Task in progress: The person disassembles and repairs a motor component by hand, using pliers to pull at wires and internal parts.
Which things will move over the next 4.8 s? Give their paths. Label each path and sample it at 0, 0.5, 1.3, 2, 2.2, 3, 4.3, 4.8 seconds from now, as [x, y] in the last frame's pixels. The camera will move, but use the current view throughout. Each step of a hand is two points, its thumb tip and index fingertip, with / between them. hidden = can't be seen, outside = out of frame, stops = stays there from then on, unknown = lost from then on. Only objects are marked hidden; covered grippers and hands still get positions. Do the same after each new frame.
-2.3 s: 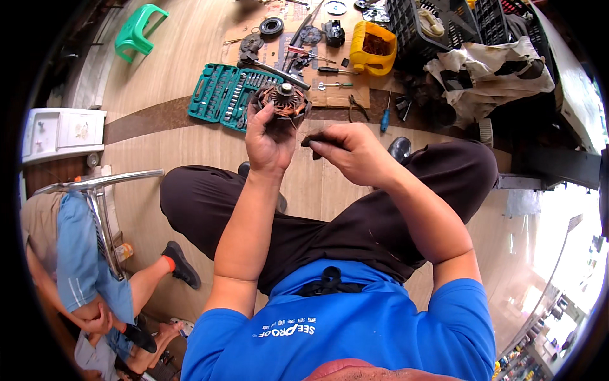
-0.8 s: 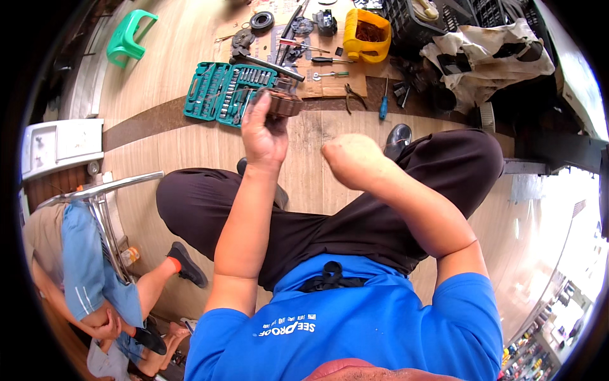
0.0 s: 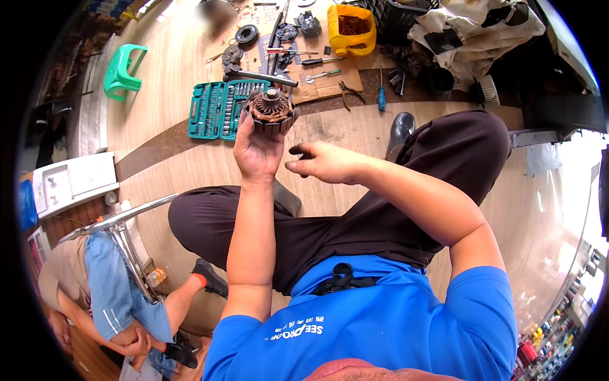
copper-wound motor armature: [271, 109] [257, 109] [254, 117] [247, 114] [259, 111] [245, 110] [250, 127] [252, 114]
thin copper wire strand: hidden [295, 107] [388, 108] hidden hidden hidden [280, 145] hidden
left hand: [245, 119]/[258, 95] [233, 118]/[243, 92] [227, 116]/[248, 100] [228, 112]/[234, 104] [228, 113]/[251, 95] [216, 112]/[229, 103] [218, 139]/[233, 101] [237, 122]/[232, 99]
right hand: [289, 164]/[294, 160] [307, 108]/[308, 119] [417, 112]/[415, 109] [396, 259]/[388, 252] [467, 211]/[462, 203] [467, 247]/[464, 246] [280, 151]/[277, 162] [308, 185]/[310, 186]

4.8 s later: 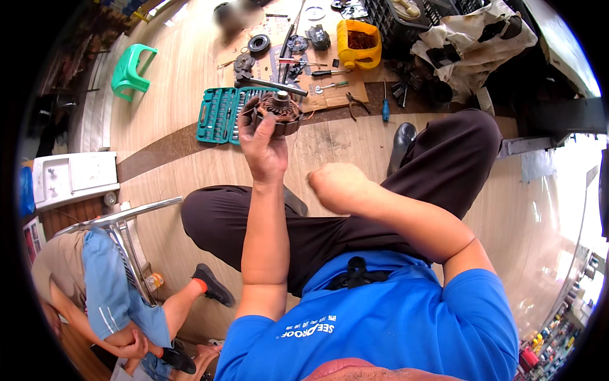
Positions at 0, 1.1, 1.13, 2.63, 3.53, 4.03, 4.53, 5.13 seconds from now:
copper-wound motor armature: [279, 111] [254, 118] [256, 119] [241, 115] [256, 103] [285, 116] [303, 125] [298, 124]
thin copper wire strand: hidden hidden hidden hidden hidden [464, 126] [422, 91] [406, 60]
left hand: [266, 117]/[260, 97] [229, 118]/[247, 103] [232, 118]/[250, 102] [255, 106]/[240, 103] [236, 105]/[247, 92] [271, 118]/[279, 109] [293, 120]/[298, 119] [229, 97]/[236, 98]
right hand: [325, 183]/[326, 184] [429, 168]/[430, 172] [439, 155]/[440, 160] [523, 223]/[519, 220] [508, 210]/[497, 206] [476, 176]/[462, 177] [477, 178]/[462, 181] [459, 125]/[447, 126]

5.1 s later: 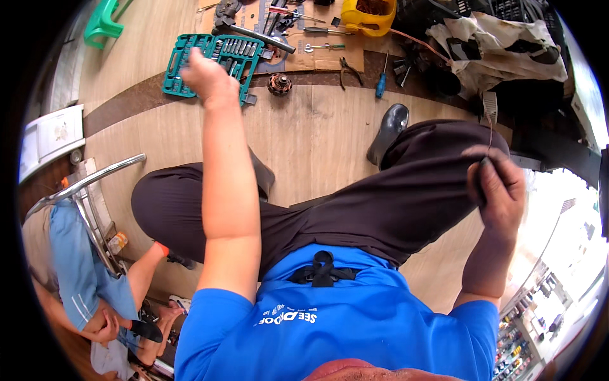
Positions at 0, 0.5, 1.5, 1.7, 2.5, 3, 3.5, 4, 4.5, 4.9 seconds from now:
thin copper wire strand: [442, 57] [422, 178] [321, 172] [301, 155] [325, 182] [324, 183] [336, 150] [377, 116] [368, 112] [341, 87]
left hand: [197, 51]/[206, 52] [189, 19]/[225, 6] [134, 46]/[158, 31] [133, 41]/[151, 31] [141, 35]/[148, 61] [124, 49]/[140, 46] [172, 20]/[192, 23] outside outside [199, 2]/[219, 1]
right hand: [481, 164]/[464, 157] [454, 205]/[449, 189] [411, 228]/[403, 224] [410, 240]/[403, 235] [435, 258]/[431, 261] [437, 270]/[432, 277] [482, 207]/[476, 189] [287, 36]/[281, 55] [295, 11]/[277, 29] [284, 61]/[279, 60]

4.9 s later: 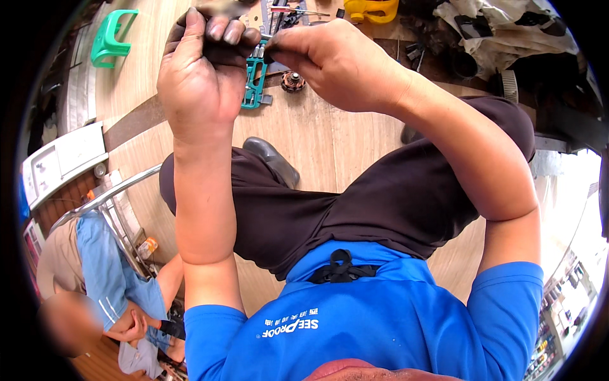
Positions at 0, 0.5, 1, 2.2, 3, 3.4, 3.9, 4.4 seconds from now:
thin copper wire strand: [342, 76] [307, 55] [278, 40] [271, 29] [271, 48] hidden hidden hidden
left hand: [184, 17]/[203, 13] [190, 13]/[203, 11] [225, 31]/[251, 18] [230, 20]/[245, 12] [231, 10]/[240, 6] [230, 18]/[233, 31] [282, 34]/[285, 41] [288, 46]/[283, 47]
right hand: [278, 58]/[275, 57] [271, 67]/[272, 67] [296, 50]/[297, 54] [301, 53]/[301, 58] [285, 70]/[278, 76] [285, 75]/[288, 78] [299, 59]/[312, 67] [309, 47]/[315, 56]

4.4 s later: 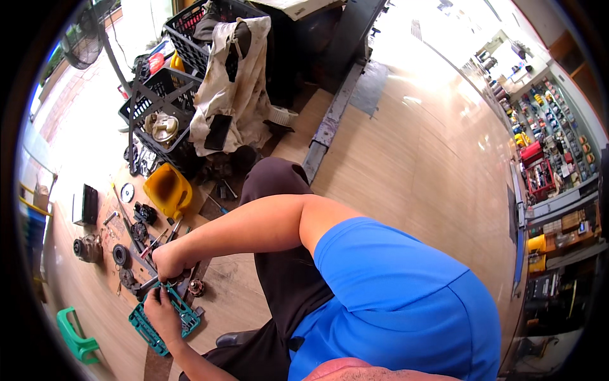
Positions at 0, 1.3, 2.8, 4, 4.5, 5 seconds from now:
left hand: [160, 288]/[160, 289] [148, 291]/[140, 279] [128, 293]/[135, 296] [162, 282]/[167, 283] [144, 287]/[150, 284] [138, 293]/[141, 286]
right hand: [164, 282]/[172, 282] [152, 291]/[155, 286] [166, 302]/[164, 294] [172, 278]/[174, 272] [155, 287]/[158, 285] [161, 300]/[165, 297]

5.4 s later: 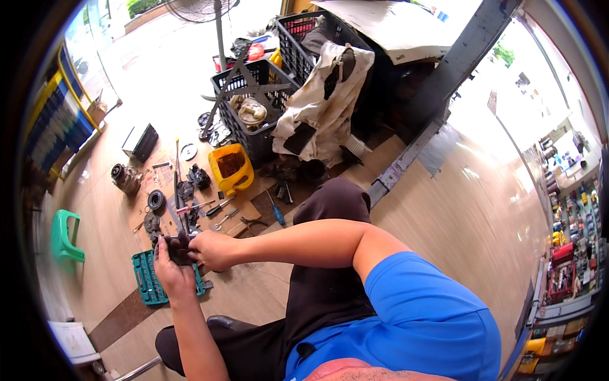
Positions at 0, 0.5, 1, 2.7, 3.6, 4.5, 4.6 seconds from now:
thin copper wire strand: hidden hidden [202, 245] [197, 243] [199, 245] [188, 248] [187, 249]
left hand: [161, 238]/[168, 237] [152, 238]/[160, 240] [189, 242]/[197, 243] [170, 239]/[179, 233] [189, 249]/[199, 247] [174, 241]/[180, 235] [172, 242]/[177, 236]
right hand: [190, 257]/[196, 256] [195, 259]/[203, 258] [208, 248]/[214, 246] [210, 246]/[216, 242] [207, 247]/[216, 236] [194, 252]/[199, 254] [195, 254]/[199, 254]

